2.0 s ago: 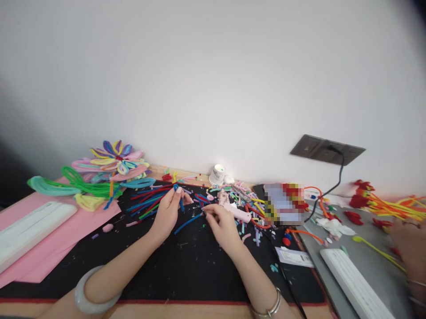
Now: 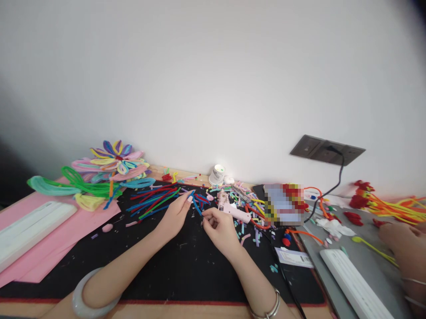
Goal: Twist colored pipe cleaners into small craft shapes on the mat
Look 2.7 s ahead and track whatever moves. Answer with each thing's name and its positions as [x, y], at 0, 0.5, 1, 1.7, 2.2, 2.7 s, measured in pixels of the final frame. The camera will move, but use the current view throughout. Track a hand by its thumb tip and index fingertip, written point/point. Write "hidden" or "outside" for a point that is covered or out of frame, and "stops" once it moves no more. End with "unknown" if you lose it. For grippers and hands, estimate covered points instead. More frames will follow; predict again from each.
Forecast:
pink hot glue gun: [233, 209] [233, 209] [233, 209] [226, 209] [245, 213] [276, 231]
right hand: [206, 219]/[201, 217] [208, 216]/[203, 214] [208, 215]/[208, 212] [237, 219]/[236, 206] [253, 229]/[253, 208] [276, 242]/[267, 237]

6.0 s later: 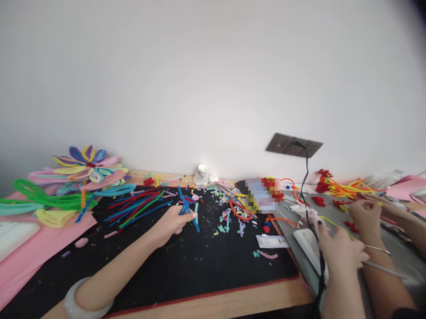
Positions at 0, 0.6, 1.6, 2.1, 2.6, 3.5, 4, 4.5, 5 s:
blue pipe cleaners: [187, 208] [190, 211] [190, 207] [179, 199] [186, 211] [183, 210] stops
small mint pipe cleaner scrap: [196, 211] [199, 212] hidden hidden hidden [194, 204] [193, 209] [191, 204] [193, 208]
left hand: [198, 213]/[192, 217] [201, 216]/[195, 220] [192, 204]/[191, 217] [182, 194]/[178, 206] [197, 207]/[195, 212] [195, 207]/[197, 216] [196, 208]/[198, 215] [194, 205]/[196, 210] [196, 206]/[199, 210]
right hand: [322, 220]/[330, 220] [201, 215]/[199, 215] [207, 214]/[205, 211] [232, 202]/[235, 190] [226, 203]/[220, 196] [216, 210]/[220, 199] [213, 211]/[212, 206] [209, 214]/[205, 215] [197, 221]/[195, 223]

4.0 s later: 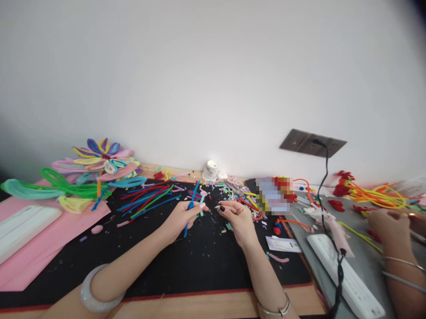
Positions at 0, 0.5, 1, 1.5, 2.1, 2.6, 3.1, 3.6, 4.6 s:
blue pipe cleaners: [191, 206] [188, 205] [190, 207] [193, 209] [194, 208] [195, 208] [196, 208] [202, 211] [213, 214]
left hand: [204, 204]/[207, 211] [202, 201]/[205, 206] [204, 202]/[207, 206] [207, 206]/[210, 210] [199, 197]/[205, 204] [199, 197]/[203, 204] [200, 198]/[204, 205] [203, 201]/[206, 210] [206, 223]/[199, 233]
right hand: [222, 208]/[221, 203] [217, 211]/[213, 212] [206, 218]/[203, 219] [211, 214]/[209, 217] [239, 199]/[236, 200] [218, 217]/[217, 200] [219, 212]/[217, 203] [205, 223]/[207, 221] [215, 211]/[215, 208]

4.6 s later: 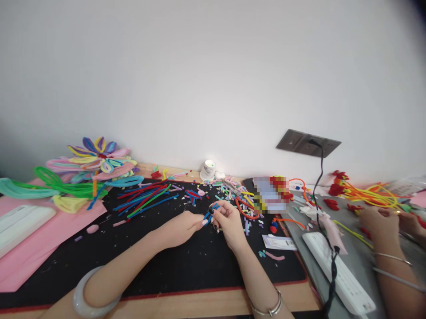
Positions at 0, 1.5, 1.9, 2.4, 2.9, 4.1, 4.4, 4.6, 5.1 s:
blue pipe cleaners: [210, 214] [206, 205] [206, 205] [206, 205] [203, 204] [198, 202] [201, 206] stops
left hand: [203, 222]/[196, 232] [200, 209]/[199, 211] [200, 209]/[201, 214] [199, 206]/[198, 215] [200, 204]/[200, 214] [197, 200]/[197, 211] [200, 207]/[202, 216] [200, 205]/[198, 215] [199, 204]/[197, 214]
right hand: [212, 210]/[212, 207] [214, 198]/[215, 205] [209, 200]/[209, 203] [208, 201]/[209, 208] [211, 200]/[212, 203] [206, 205]/[207, 201] stops

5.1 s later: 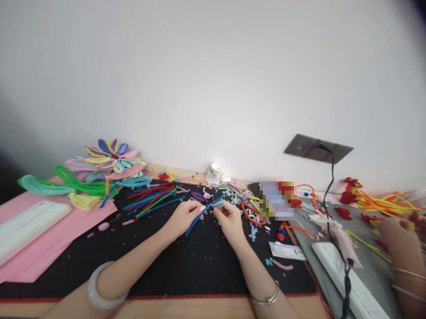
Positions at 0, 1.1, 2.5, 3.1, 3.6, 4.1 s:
blue pipe cleaners: [206, 208] [210, 216] [209, 217] [209, 224] [207, 222] [202, 212]
left hand: [205, 207]/[203, 217] [210, 213]/[207, 224] [212, 219]/[206, 223] [216, 228]/[212, 230] [215, 222]/[211, 228] [206, 206]/[203, 216]
right hand: [214, 208]/[213, 211] [212, 210]/[212, 211] [214, 206]/[215, 208] [218, 206]/[222, 208] [221, 202]/[225, 208] [206, 213]/[207, 213]

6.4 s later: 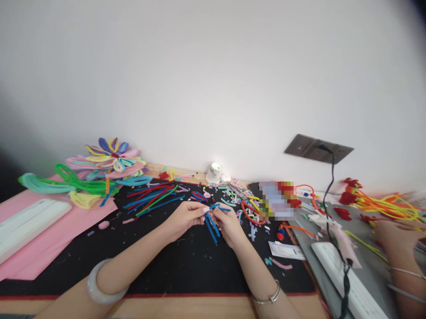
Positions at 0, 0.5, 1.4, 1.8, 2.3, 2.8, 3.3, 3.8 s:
blue pipe cleaners: [209, 214] [211, 220] [210, 213] [209, 210] [210, 214] [209, 212] [202, 201] [209, 210]
left hand: [209, 209]/[211, 214] [212, 218]/[206, 214] [210, 213]/[207, 217] [209, 210]/[203, 216] [211, 212]/[205, 218] [209, 210]/[203, 215] [202, 201]/[198, 204] [209, 209]/[204, 214]

